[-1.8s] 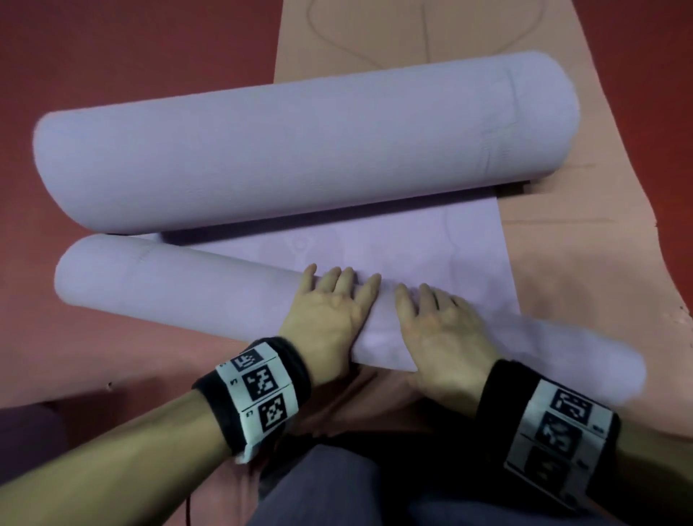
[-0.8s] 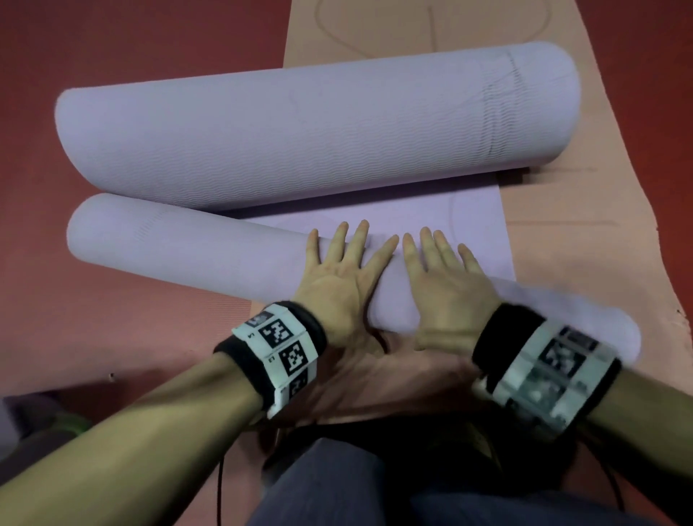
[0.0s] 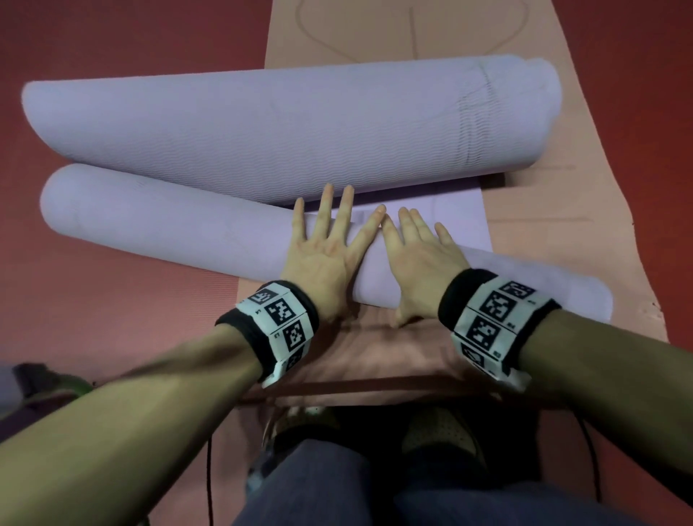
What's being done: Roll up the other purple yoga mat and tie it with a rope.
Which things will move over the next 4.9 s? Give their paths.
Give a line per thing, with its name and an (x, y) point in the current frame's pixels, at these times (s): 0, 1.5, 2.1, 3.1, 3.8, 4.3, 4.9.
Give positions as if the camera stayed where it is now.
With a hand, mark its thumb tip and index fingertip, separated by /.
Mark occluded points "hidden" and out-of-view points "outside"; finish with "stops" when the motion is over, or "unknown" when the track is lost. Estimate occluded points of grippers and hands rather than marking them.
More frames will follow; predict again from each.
purple yoga mat: (346, 204) (339, 256) (338, 245) (327, 241) (324, 213) (326, 195) (324, 200)
left hand: (361, 304)/(377, 203) (342, 285)/(309, 241) (327, 222)/(288, 182) (321, 262)/(295, 221) (298, 215)/(257, 171) (338, 236)/(305, 189) (308, 300)/(328, 217)
right hand: (396, 321)/(388, 214) (392, 361)/(377, 272) (370, 347)/(375, 264) (448, 342)/(399, 264) (396, 299)/(380, 218) (402, 290)/(381, 189) (411, 298)/(390, 229)

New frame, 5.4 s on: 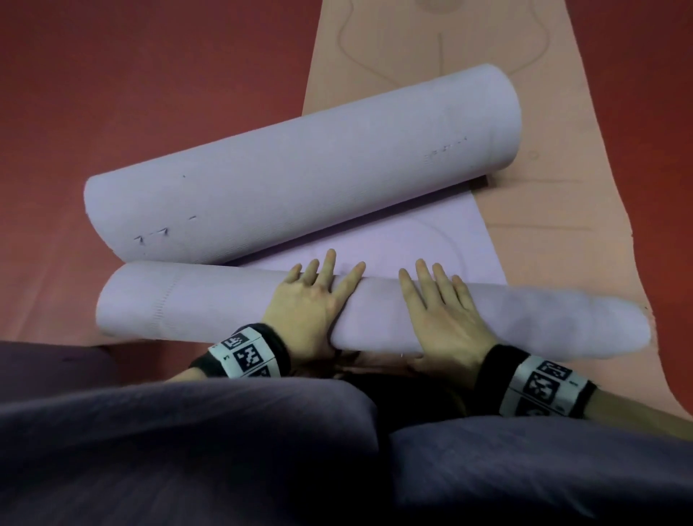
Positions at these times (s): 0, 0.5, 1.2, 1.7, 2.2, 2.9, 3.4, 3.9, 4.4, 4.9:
purple yoga mat: (352, 252) (352, 248) (354, 242) (352, 231) (349, 223) (347, 208) (350, 219) (352, 250) (350, 246) (349, 233)
left hand: (357, 352)/(357, 260) (353, 266)/(319, 233) (348, 250)/(312, 202) (363, 262)/(326, 217) (354, 237)/(313, 196) (352, 227)/(319, 190) (339, 320)/(338, 235) (339, 351)/(339, 262) (341, 257)/(306, 222) (344, 237)/(305, 186)
right hand: (402, 349)/(407, 267) (394, 346)/(398, 252) (404, 346)/(397, 260) (407, 326)/(393, 248) (401, 338)/(405, 247) (409, 300)/(403, 210) (410, 311)/(400, 238) (411, 323)/(400, 281) (398, 326)/(396, 268) (393, 331)/(388, 244)

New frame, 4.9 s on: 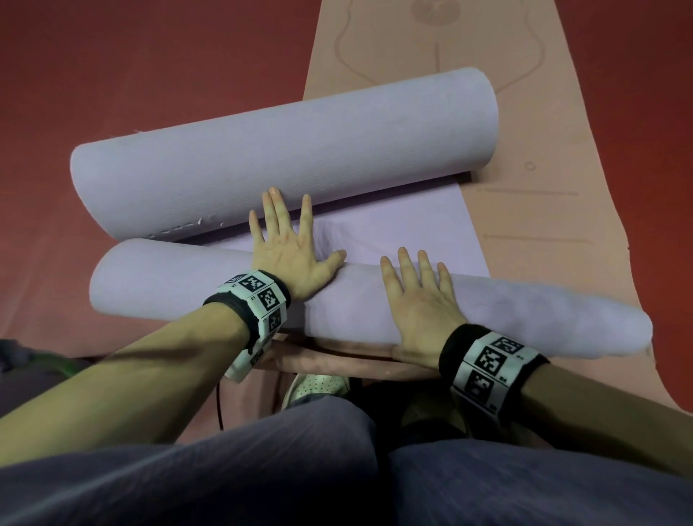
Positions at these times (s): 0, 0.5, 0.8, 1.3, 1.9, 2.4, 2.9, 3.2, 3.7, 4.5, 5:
purple yoga mat: (346, 243) (342, 234) (344, 224) (350, 224) (351, 267) (349, 263) (345, 249) (344, 241) (349, 236) (368, 274) (367, 266)
left hand: (341, 247)/(301, 194) (331, 215)/(295, 169) (332, 205)/(296, 155) (333, 321)/(334, 226) (325, 375)/(331, 280) (345, 271)/(307, 238) (340, 251)/(302, 200) (336, 237)/(298, 186) (344, 221)/(318, 177) (368, 367)/(360, 258) (365, 269)/(338, 233)
right hand: (390, 343)/(386, 255) (386, 337)/(386, 250) (391, 316)/(386, 227) (404, 312)/(387, 231) (383, 330)/(383, 289) (348, 348)/(365, 277) (377, 352)/(367, 258) (377, 334)/(371, 251) (390, 315)/(372, 234) (398, 341)/(394, 291) (351, 356)/(381, 280)

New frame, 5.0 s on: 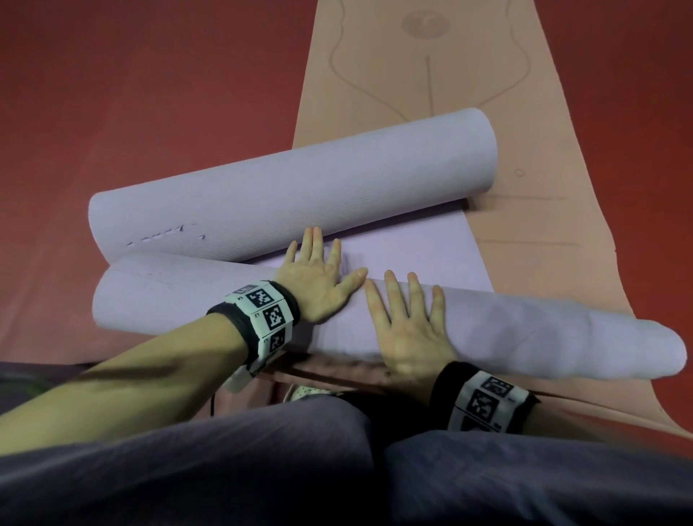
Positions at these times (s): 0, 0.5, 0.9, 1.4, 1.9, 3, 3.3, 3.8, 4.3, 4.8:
purple yoga mat: (363, 269) (355, 269) (353, 268) (352, 259) (356, 252) (348, 245) (357, 246) (361, 286) (360, 274) (359, 272)
left hand: (361, 272)/(334, 238) (363, 261)/(333, 220) (347, 237)/(319, 202) (335, 200)/(310, 169) (340, 194)/(317, 164) (327, 210)/(300, 176) (349, 309)/(349, 228) (363, 364)/(361, 254) (361, 355)/(351, 242) (368, 273)/(339, 238)
right hand: (349, 357)/(377, 282) (386, 350)/(373, 270) (386, 350)/(371, 274) (383, 348)/(370, 257) (386, 327)/(373, 256) (387, 317)/(375, 234) (387, 325)/(375, 240) (378, 338)/(375, 291) (378, 348)/(365, 253) (384, 326)/(372, 254)

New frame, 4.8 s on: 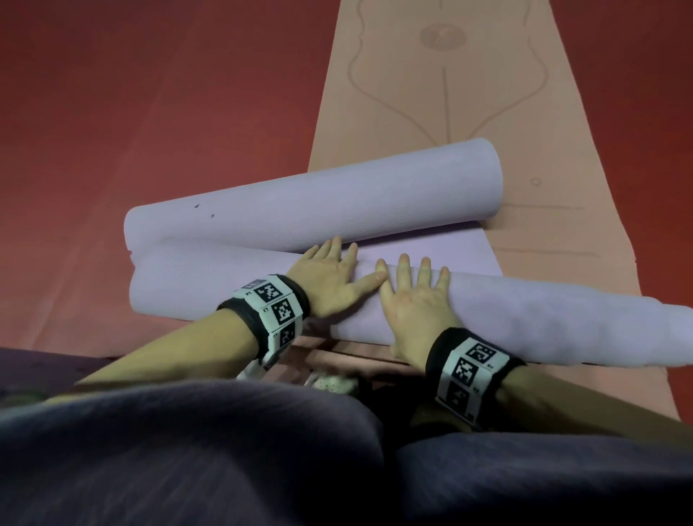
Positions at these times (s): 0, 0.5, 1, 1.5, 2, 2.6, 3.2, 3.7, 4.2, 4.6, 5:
purple yoga mat: (372, 275) (373, 273) (366, 264) (366, 251) (368, 240) (377, 244) (382, 290) (384, 280) (379, 268) (383, 245) (383, 245)
left hand: (382, 277)/(354, 242) (373, 254)/(343, 226) (347, 205)/(325, 180) (342, 169)/(323, 147) (350, 148)/(336, 122) (349, 319)/(356, 230) (388, 341)/(375, 260) (384, 262)/(353, 224) (375, 224)/(346, 186) (387, 256)/(371, 208) (364, 311)/(379, 213)
right hand: (396, 329)/(386, 258) (384, 335)/(385, 259) (393, 341)/(384, 250) (393, 321)/(384, 249) (391, 286)/(394, 225) (410, 313)/(396, 231) (383, 350)/(395, 269) (405, 344)/(393, 250) (410, 324)/(402, 243) (406, 312)/(399, 223) (408, 312)/(401, 217)

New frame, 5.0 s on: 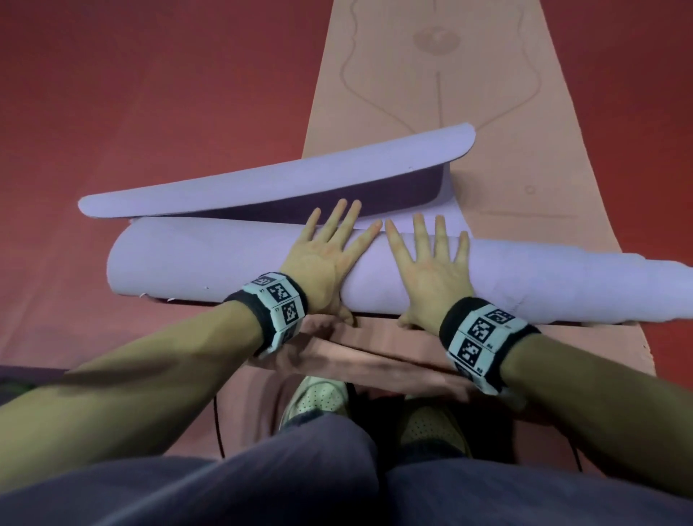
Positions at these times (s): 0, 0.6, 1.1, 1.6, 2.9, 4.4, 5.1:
purple yoga mat: (375, 254) (382, 319) (388, 303) (388, 279) (394, 328) (392, 261) (389, 230)
left hand: (355, 322)/(371, 221) (356, 381)/(367, 290) (374, 365)/(371, 255) (377, 336)/(381, 230) (366, 377)/(382, 294) (369, 328)/(391, 212) (375, 285)/(395, 180)
right hand: (400, 323)/(394, 226) (406, 378)/(398, 288) (409, 365)/(400, 261) (411, 340)/(414, 240) (418, 366)/(419, 284) (422, 325)/(421, 215) (424, 295)/(428, 191)

